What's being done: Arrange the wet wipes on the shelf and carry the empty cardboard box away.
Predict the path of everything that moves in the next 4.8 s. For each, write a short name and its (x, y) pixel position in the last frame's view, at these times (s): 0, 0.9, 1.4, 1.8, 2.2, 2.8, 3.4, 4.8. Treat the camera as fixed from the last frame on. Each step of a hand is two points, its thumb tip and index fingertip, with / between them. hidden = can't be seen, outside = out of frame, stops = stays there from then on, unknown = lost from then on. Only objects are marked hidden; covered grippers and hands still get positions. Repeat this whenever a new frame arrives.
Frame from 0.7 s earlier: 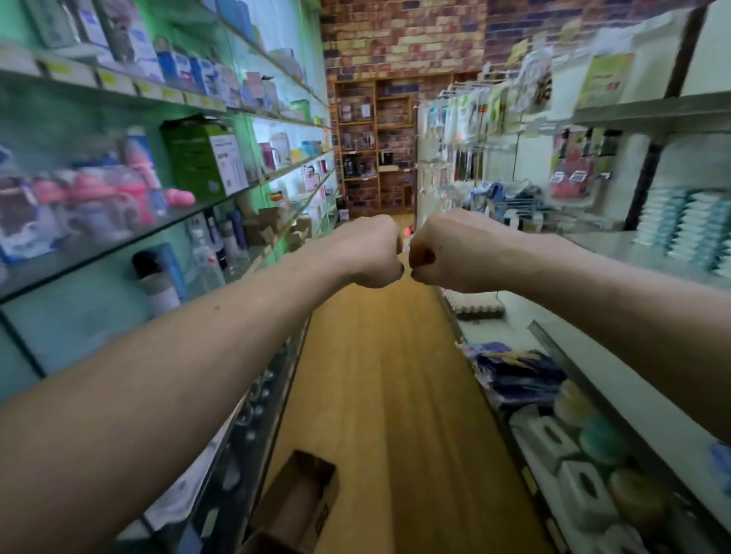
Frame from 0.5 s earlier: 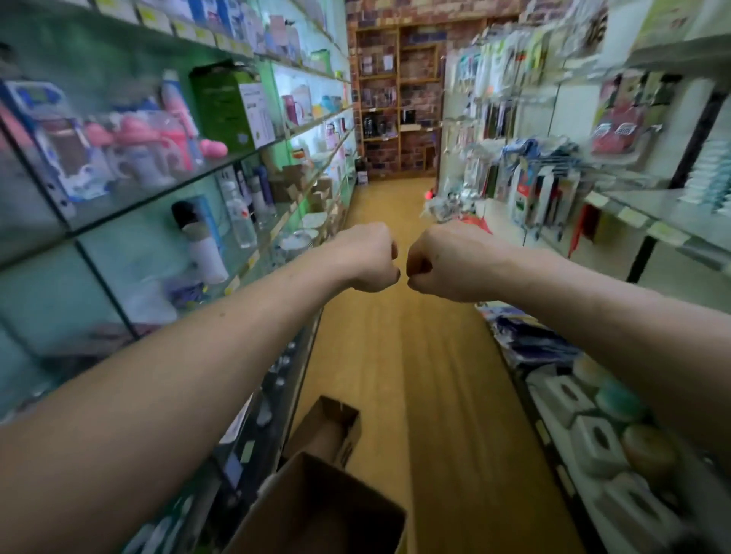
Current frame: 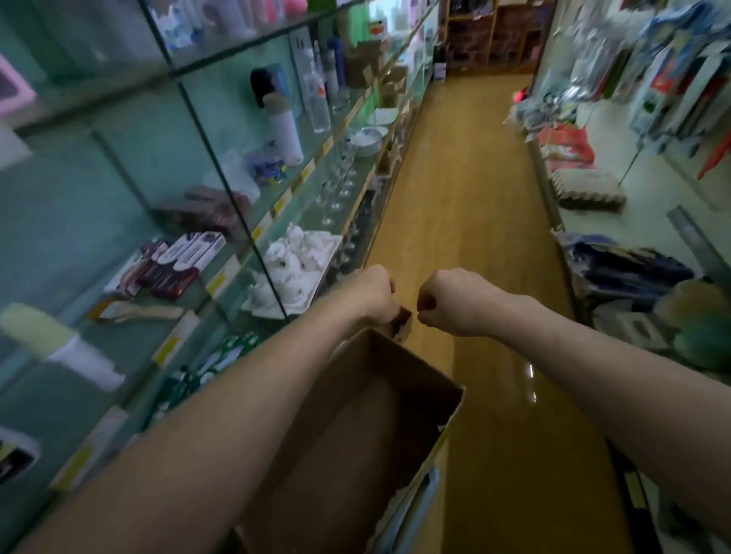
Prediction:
large red cardboard box: (348, 451) (348, 451) (348, 451) (347, 456) (347, 461) (377, 428) (494, 314) (542, 105)
left hand: (400, 306)/(394, 289) (330, 455)/(324, 435) (272, 507)/(279, 488) outside/(260, 527) (268, 530)/(265, 525) (352, 473)/(337, 458) (499, 333)/(475, 325) (555, 81)/(544, 84)
right hand: (414, 313)/(416, 312) (376, 489)/(373, 483) (281, 539)/(292, 544) outside (272, 548)/(279, 548) (369, 473)/(367, 465) (528, 330)/(511, 323) (565, 80)/(555, 82)

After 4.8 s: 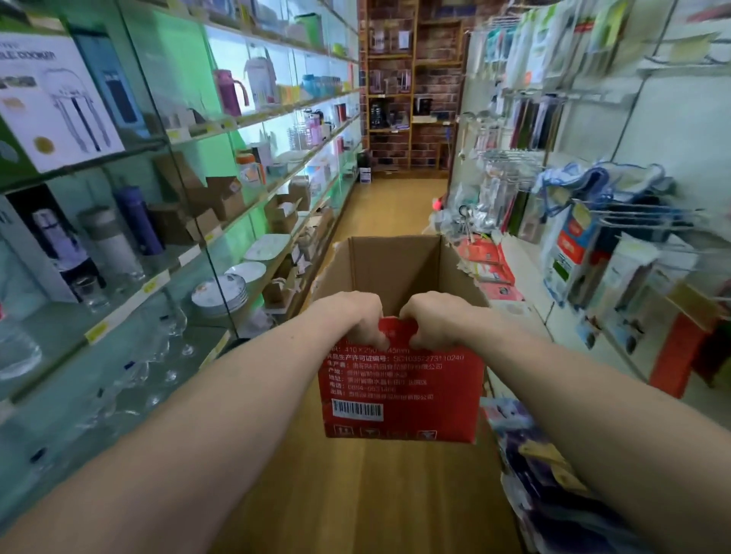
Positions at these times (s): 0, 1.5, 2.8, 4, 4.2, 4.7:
large red cardboard box: (400, 337) (387, 172) (384, 145) (396, 143) (398, 144) (409, 146)
left hand: (393, 344)/(378, 338) (384, 152)/(379, 154) (380, 128)/(378, 130) (391, 128)/(391, 130) (393, 131)/(391, 132) (405, 134)/(403, 134)
right hand: (412, 339)/(398, 336) (388, 153)/(386, 152) (384, 129)/(382, 128) (393, 128)/(394, 129) (395, 130)/(395, 131) (406, 134)/(406, 132)

